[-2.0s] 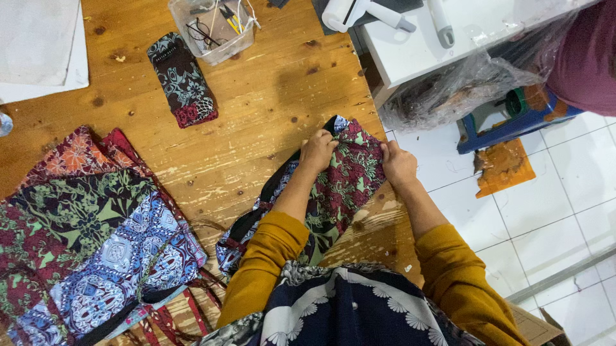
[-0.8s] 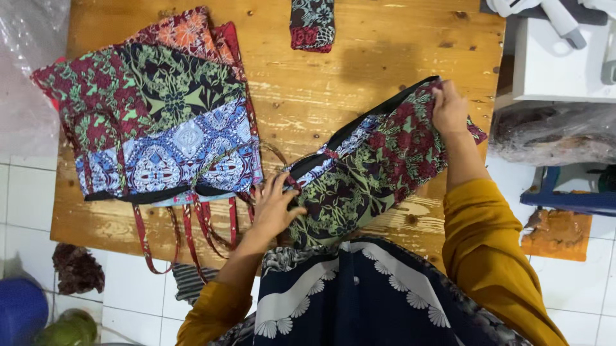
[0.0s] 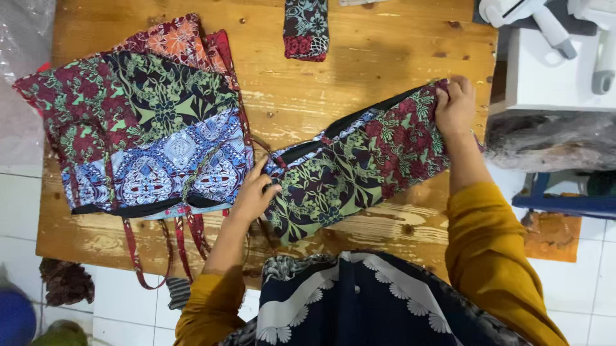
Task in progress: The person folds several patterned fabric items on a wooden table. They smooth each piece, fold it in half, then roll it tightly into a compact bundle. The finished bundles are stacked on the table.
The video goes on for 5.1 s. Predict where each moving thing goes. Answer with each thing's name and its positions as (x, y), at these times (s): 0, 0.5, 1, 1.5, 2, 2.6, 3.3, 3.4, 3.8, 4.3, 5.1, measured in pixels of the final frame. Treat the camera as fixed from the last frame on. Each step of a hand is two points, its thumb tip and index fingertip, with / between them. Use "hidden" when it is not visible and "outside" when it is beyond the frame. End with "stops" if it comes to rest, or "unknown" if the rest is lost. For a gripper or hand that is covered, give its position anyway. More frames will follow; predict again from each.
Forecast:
patchwork batik fabric bag: (364, 160) (370, 152) (373, 151) (380, 152) (388, 169) (375, 170) (381, 170) (381, 172) (384, 157) (393, 155) (393, 148)
left hand: (281, 186)/(270, 185) (273, 184)/(268, 175) (278, 157)/(277, 149) (279, 166)/(272, 157) (287, 215)/(284, 222) (279, 216)/(277, 218) (287, 212)/(286, 216) (288, 212)/(287, 214) (288, 215)/(287, 213) (315, 228)/(304, 224) (311, 228)/(304, 226)
right hand: (442, 93)/(447, 91) (449, 99)/(458, 95) (453, 95)/(461, 93) (474, 93)/(480, 94) (478, 74)/(488, 76) (424, 69)/(433, 69) (422, 68)/(434, 61) (408, 93)/(422, 71) (376, 129)/(382, 106) (395, 102)/(411, 81) (415, 50)/(423, 28)

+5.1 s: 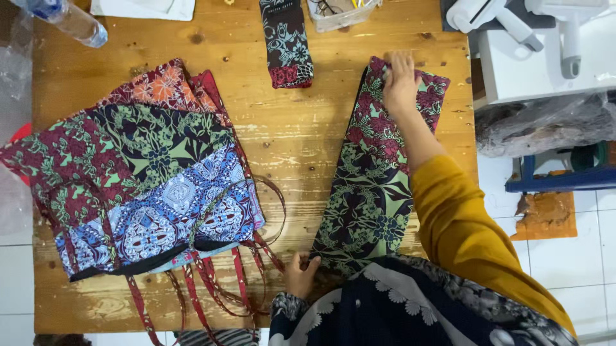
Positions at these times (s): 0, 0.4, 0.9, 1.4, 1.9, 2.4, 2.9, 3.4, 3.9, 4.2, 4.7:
patchwork batik fabric bag: (381, 163) (376, 166) (369, 162) (374, 165) (367, 162) (360, 161) (363, 157) (363, 157) (363, 157) (363, 157) (359, 151)
left hand: (318, 258)/(309, 257) (315, 262)/(310, 262) (315, 267)/(308, 271) (317, 265)/(309, 268) (314, 248)/(307, 250) (341, 236)/(335, 213) (353, 244)/(350, 217) (355, 245)/(350, 218) (354, 242)/(349, 213) (351, 241)/(346, 212) (345, 264)/(347, 232)
right hand: (388, 72)/(391, 52) (381, 66)/(379, 60) (359, 64)/(366, 60) (345, 99)/(356, 74) (344, 253)/(340, 227) (350, 228)/(353, 207) (336, 165)/(347, 141) (352, 62)/(364, 37) (367, 92)/(392, 67) (354, 193)/(363, 165) (380, 270)/(372, 251)

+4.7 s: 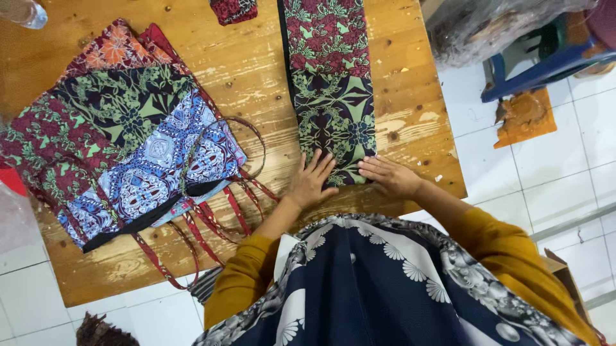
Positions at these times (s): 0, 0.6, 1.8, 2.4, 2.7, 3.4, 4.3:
patchwork batik fabric bag: (330, 82) (343, 82) (340, 81) (335, 81) (339, 80) stops
left hand: (338, 191)/(334, 160) (315, 170)/(318, 157) (318, 157)/(315, 138) (311, 150)/(300, 155) (309, 141)/(301, 152) (311, 138)/(302, 146) (317, 142)/(312, 133)
right hand: (372, 189)/(360, 172) (380, 158)/(377, 151) (378, 139)/(379, 135) (374, 145)/(377, 143) (376, 134)/(379, 135) (358, 172)/(354, 145) (374, 134)/(378, 134)

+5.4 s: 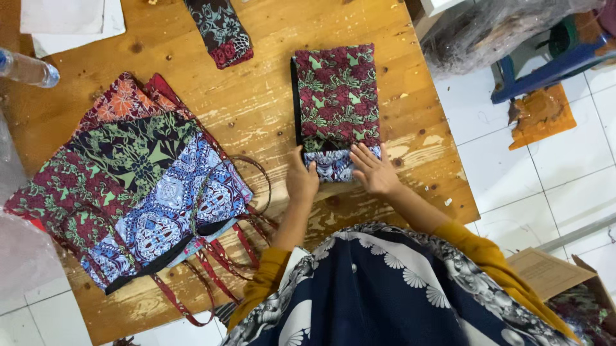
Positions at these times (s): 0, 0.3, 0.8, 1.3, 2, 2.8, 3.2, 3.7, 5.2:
patchwork batik fabric bag: (337, 113) (336, 114) (342, 113) (339, 125) (338, 123) (343, 141) (345, 141) (344, 143) (339, 150)
left hand: (312, 162)/(299, 147) (324, 171)/(336, 154) (329, 164)/(337, 144) (322, 172)/(346, 121) (322, 175)/(346, 122) (326, 166)/(312, 120) (319, 153)/(338, 122) (320, 151)/(341, 124) (326, 155)/(331, 143)
right hand: (354, 173)/(352, 153) (366, 146)/(372, 147) (365, 142)/(371, 139) (361, 74)/(353, 54) (363, 92)/(357, 58) (381, 119)/(362, 109) (380, 137)/(366, 105) (374, 133)/(349, 112) (363, 133)/(354, 126)

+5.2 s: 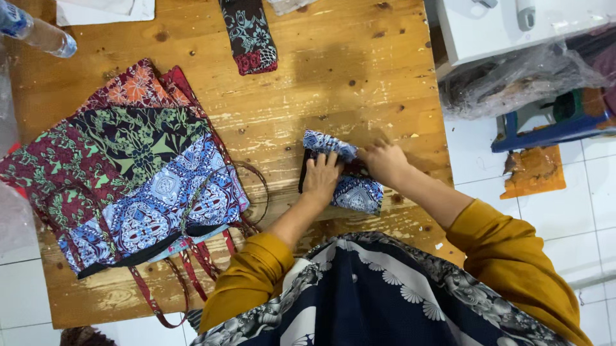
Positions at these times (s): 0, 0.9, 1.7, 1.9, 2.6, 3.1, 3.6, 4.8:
patchwork batik fabric bag: (344, 173) (345, 186) (344, 189) (344, 188) (343, 181) (339, 189) stops
left hand: (330, 176)/(336, 164) (318, 185)/(314, 183) (331, 202)/(336, 182) (321, 200)/(325, 163) (307, 189)/(317, 187) (317, 161)/(308, 147) (325, 174)/(318, 165) (327, 171)/(315, 156)
right hand: (371, 161)/(363, 152) (382, 204)/(363, 187) (366, 209)/(360, 190) (381, 201)/(376, 170) (378, 194)/(372, 191) (371, 220)/(357, 203) (367, 221)/(357, 208) (343, 197)/(348, 174)

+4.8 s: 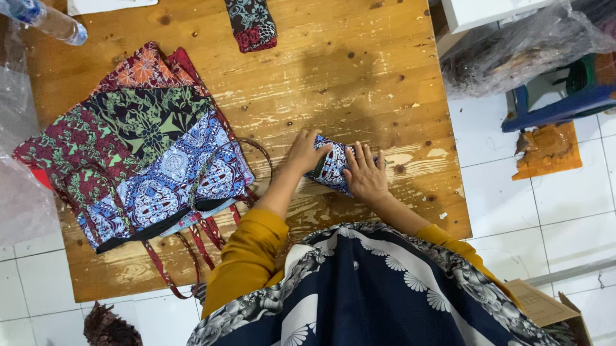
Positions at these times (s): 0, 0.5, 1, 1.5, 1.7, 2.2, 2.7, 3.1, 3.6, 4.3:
left hand: (328, 146)/(316, 132) (344, 151)/(338, 138) (332, 188)/(316, 165) (317, 189)/(325, 169) (319, 196)/(335, 179) stops
right hand: (344, 170)/(349, 147) (354, 172)/(357, 145) (337, 175)/(335, 170) (349, 149)/(350, 129) (352, 143)/(343, 128) (354, 138)/(349, 136) (352, 141)/(349, 142) (351, 140)/(348, 140) (352, 143)/(349, 139) (356, 121)/(355, 123)

